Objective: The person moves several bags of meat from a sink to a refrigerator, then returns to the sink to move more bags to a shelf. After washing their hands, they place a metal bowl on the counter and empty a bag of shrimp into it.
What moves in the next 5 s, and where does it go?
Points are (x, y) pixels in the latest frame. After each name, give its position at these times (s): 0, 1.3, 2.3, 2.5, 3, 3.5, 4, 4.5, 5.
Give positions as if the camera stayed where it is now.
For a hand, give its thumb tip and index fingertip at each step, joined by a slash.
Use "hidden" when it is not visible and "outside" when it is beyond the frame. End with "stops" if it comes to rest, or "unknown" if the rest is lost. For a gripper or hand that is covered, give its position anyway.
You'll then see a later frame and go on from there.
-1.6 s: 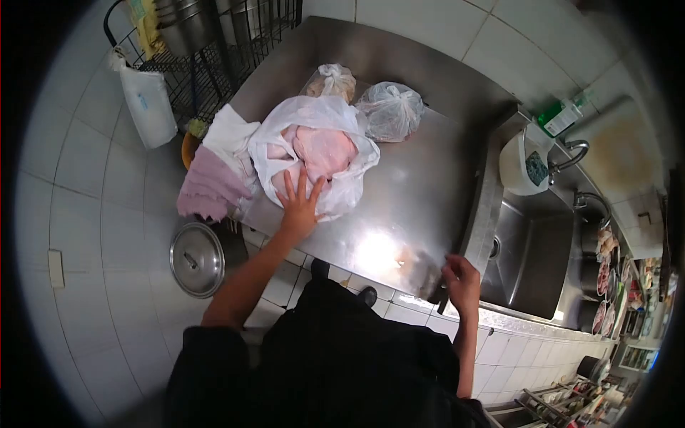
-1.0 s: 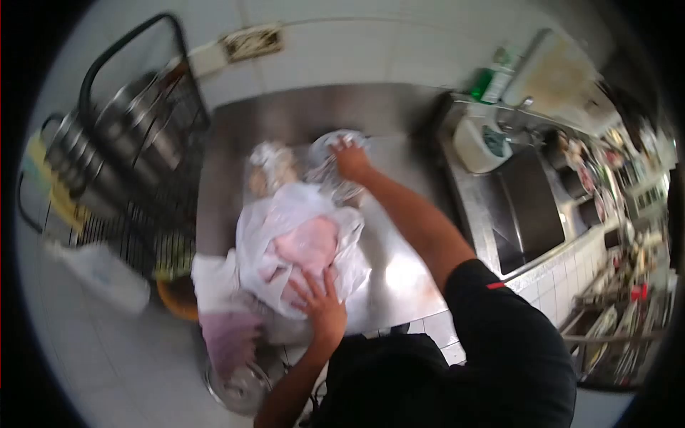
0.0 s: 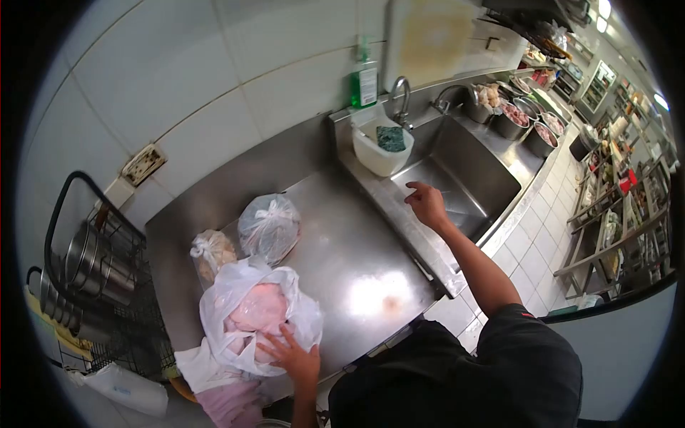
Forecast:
left hand: (316, 349)/(280, 328) (367, 313)/(364, 316) (449, 223)/(444, 226) (467, 179)/(462, 181) (463, 157)/(460, 157) (469, 165)/(467, 161) (471, 170)/(467, 168) (471, 187)/(466, 187) (469, 197)/(463, 200)
right hand: (412, 201)/(407, 187) (518, 221)/(514, 215) (450, 121)/(444, 107) (459, 114)/(451, 99) (461, 141)/(459, 142) (464, 149)/(461, 148) (466, 146)/(465, 147) (452, 117)/(446, 109) (442, 113)/(442, 108)

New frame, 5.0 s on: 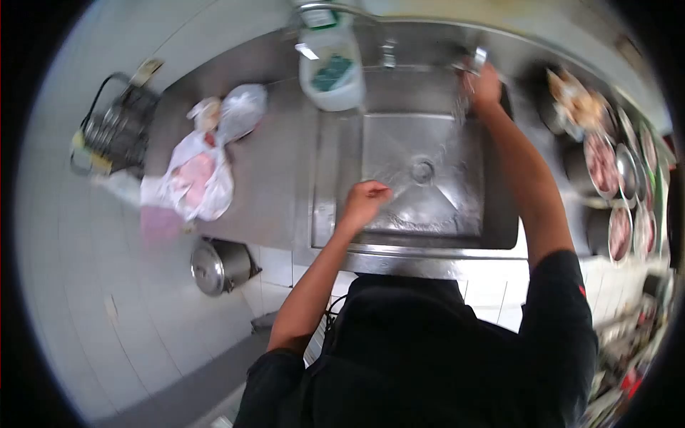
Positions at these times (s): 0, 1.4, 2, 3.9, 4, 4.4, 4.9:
stainless steel bowl: hidden (88, 150) (88, 150) hidden (100, 120) (240, 172) (249, 182)
left hand: (390, 194)/(387, 191) (212, 238)/(214, 237) (149, 215)/(147, 213) unknown
right hand: (467, 71)/(473, 64) (285, 167)/(283, 163) (203, 154)/(202, 152) unknown

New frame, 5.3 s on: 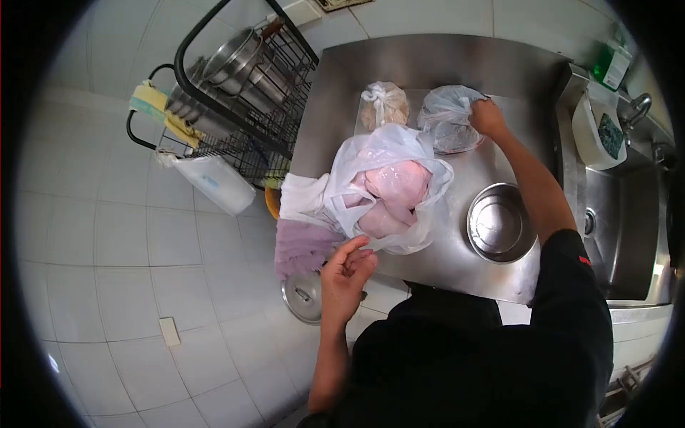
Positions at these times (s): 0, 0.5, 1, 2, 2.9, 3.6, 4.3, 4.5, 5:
translucent plastic bag of shrimp: (451, 119) (478, 143) (481, 140) (485, 142) (484, 145) (491, 155) stops
left hand: (371, 262)/(366, 240) (422, 227)/(419, 209) (481, 165)/(476, 150) (504, 141)/(496, 139) (472, 118)/(470, 116) (498, 130)/(499, 123) (503, 136)/(505, 128) (504, 146)/(506, 140) (504, 149)/(507, 142)
right hand: (474, 116)/(475, 111) (517, 145)/(518, 139) (500, 145)/(501, 128) (514, 108)/(513, 116) (523, 133)/(522, 131) (514, 143)/(513, 137) (517, 138)/(514, 131) (516, 137)/(512, 132) (517, 156)/(513, 150)

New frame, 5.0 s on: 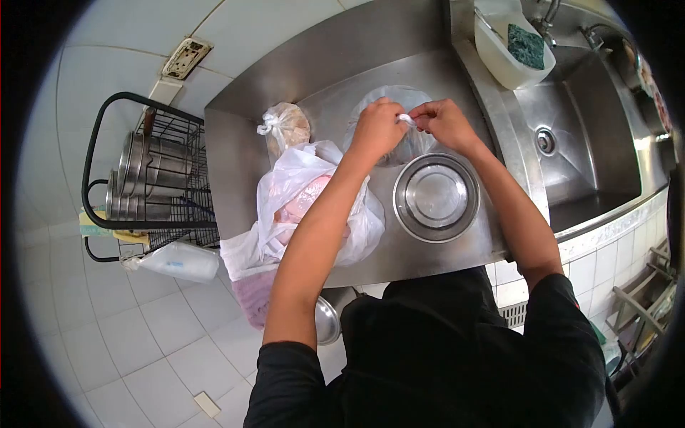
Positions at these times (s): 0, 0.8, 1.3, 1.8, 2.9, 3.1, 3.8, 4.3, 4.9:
left hand: (401, 123)/(402, 113) (395, 121)/(397, 114) (400, 120)/(393, 116) (399, 108)/(390, 105) (304, 89)/(311, 90) (286, 98)/(294, 98) (331, 113)/(329, 105) (340, 155)/(329, 147) (329, 148)/(340, 138)
right hand: (419, 123)/(413, 117) (405, 127)/(409, 127) (408, 106)/(404, 108) (403, 121)/(397, 106) (437, 77)/(428, 71) (453, 77)/(445, 77) (436, 82)/(432, 71) (434, 70)/(426, 73) (428, 83)/(421, 80)

